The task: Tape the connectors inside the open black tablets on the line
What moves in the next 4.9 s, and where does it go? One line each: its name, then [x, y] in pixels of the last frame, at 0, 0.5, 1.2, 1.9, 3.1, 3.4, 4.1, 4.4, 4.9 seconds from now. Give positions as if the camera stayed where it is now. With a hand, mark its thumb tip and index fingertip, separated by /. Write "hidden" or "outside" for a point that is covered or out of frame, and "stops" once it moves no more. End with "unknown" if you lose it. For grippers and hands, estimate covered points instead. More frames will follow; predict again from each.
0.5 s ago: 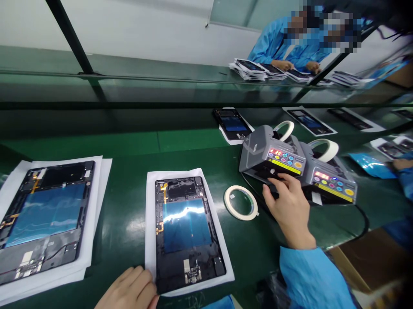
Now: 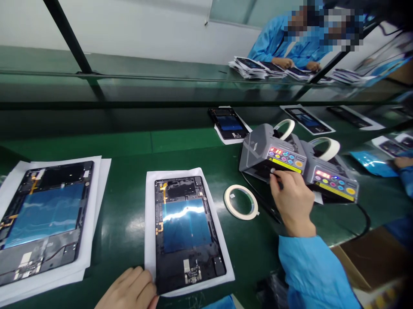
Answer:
narrow strip of white tape: [273, 172] [232, 193] [207, 197] [206, 199] [203, 205] stops
right hand: [272, 177]/[273, 172] [236, 193]/[232, 192] [210, 199]/[202, 190] [210, 200]/[203, 191] [207, 204]/[202, 193] stops

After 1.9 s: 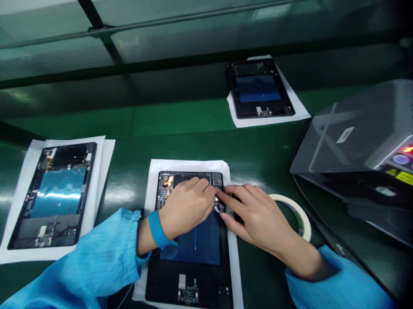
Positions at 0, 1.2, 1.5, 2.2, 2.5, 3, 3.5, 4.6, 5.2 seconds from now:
narrow strip of white tape: [218, 209] [212, 214] [213, 213] [211, 215] [212, 218] [213, 216] hidden [216, 188] [214, 187]
left hand: [213, 196]/[209, 199] [208, 205]/[208, 197] [208, 205]/[208, 196] [207, 204]/[208, 197] [210, 205]/[208, 197] [209, 205]/[205, 203] [207, 207]/[204, 204] [208, 201]/[209, 196] [209, 201]/[209, 196]
right hand: [223, 210]/[217, 193] [219, 213]/[215, 195] [219, 213]/[214, 196] [218, 214]/[214, 194] [218, 217]/[215, 196] [219, 215]/[216, 197] [216, 215]/[214, 194] [224, 193]/[221, 185] [220, 191]/[222, 184]

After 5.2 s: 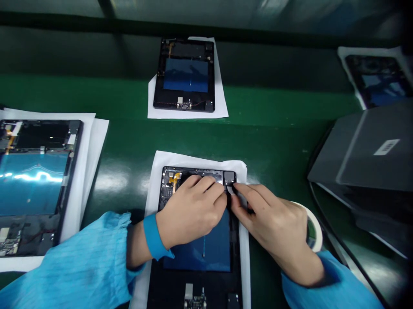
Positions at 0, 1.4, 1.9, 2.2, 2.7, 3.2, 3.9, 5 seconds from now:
open black tablet on white sheet: [187, 75] [187, 75] [187, 75] [187, 75] [187, 75] [187, 75] [187, 75] [151, 128]
wide strip of white tape: hidden outside outside outside [204, 214] [174, 178] hidden hidden
left hand: [223, 205]/[222, 198] [221, 202]/[219, 196] [225, 202]/[222, 190] [222, 205]/[222, 191] [170, 213]/[172, 186] [172, 217]/[171, 187] [171, 216]/[170, 184] [106, 184]/[146, 181]
right hand: [236, 193]/[238, 186] [229, 202]/[225, 185] outside outside [216, 218]/[208, 209] [181, 181]/[179, 176] [183, 191]/[177, 180] [159, 207]/[167, 197]

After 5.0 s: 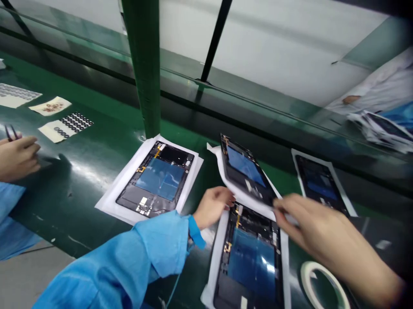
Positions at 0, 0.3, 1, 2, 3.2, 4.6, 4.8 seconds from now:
open black tablet on white sheet: [245, 170] [260, 253] [250, 258] [260, 269] stops
narrow strip of white tape: outside outside outside outside [298, 240] [327, 258] [328, 261]
left hand: [233, 190]/[239, 198] [258, 231]/[246, 215] [246, 236]/[242, 215] [246, 235]/[244, 217] [289, 267]/[294, 246] [314, 259]/[303, 262] [312, 259]/[304, 260]
right hand: [272, 212]/[271, 210] outside [403, 300]/outside [412, 300]/outside [302, 248]/[296, 239] [325, 263]/[307, 249] [323, 265]/[306, 249]

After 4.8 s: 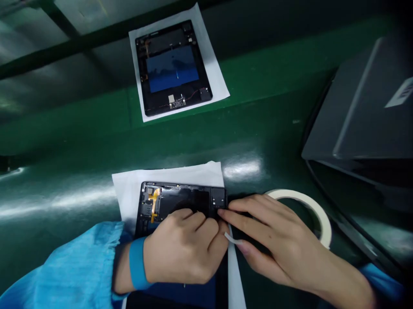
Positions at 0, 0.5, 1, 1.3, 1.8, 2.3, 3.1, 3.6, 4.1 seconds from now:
narrow strip of white tape: [232, 239] [231, 240] [226, 245] [220, 250] [217, 244] [213, 243] [212, 243] [209, 246] [216, 216]
left hand: [221, 236]/[222, 232] [215, 234]/[217, 230] [214, 232]/[218, 229] [211, 229]/[210, 230] [206, 226]/[204, 226] [206, 227]/[201, 231] [207, 226]/[204, 228] [204, 222]/[202, 223] [205, 222]/[203, 223]
right hand: [239, 235]/[221, 215] [237, 237]/[220, 214] [232, 239]/[218, 217] [227, 245]/[215, 219] [223, 242]/[216, 217] [220, 241]/[214, 220] [220, 242]/[213, 225] [216, 249]/[211, 224] [222, 223]/[219, 215]

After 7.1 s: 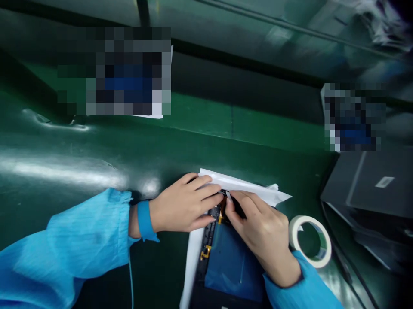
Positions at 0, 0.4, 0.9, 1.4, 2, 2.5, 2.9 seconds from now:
open black tablet on white sheet: [128, 84] [128, 84] [113, 83] [138, 77] [170, 142] [197, 198] [219, 244]
wide strip of white tape: [225, 194] [223, 193] [227, 197] [231, 202] hidden hidden hidden
left hand: [215, 219]/[220, 199] [216, 220]/[220, 199] [123, 106]/[103, 98] [152, 110]/[133, 111] unknown
right hand: [232, 200]/[232, 195] [229, 200]/[229, 194] [232, 207]/[227, 195] [241, 235]/[236, 213] [355, 262]/[369, 253] [380, 235]/[392, 230] outside/[410, 229]

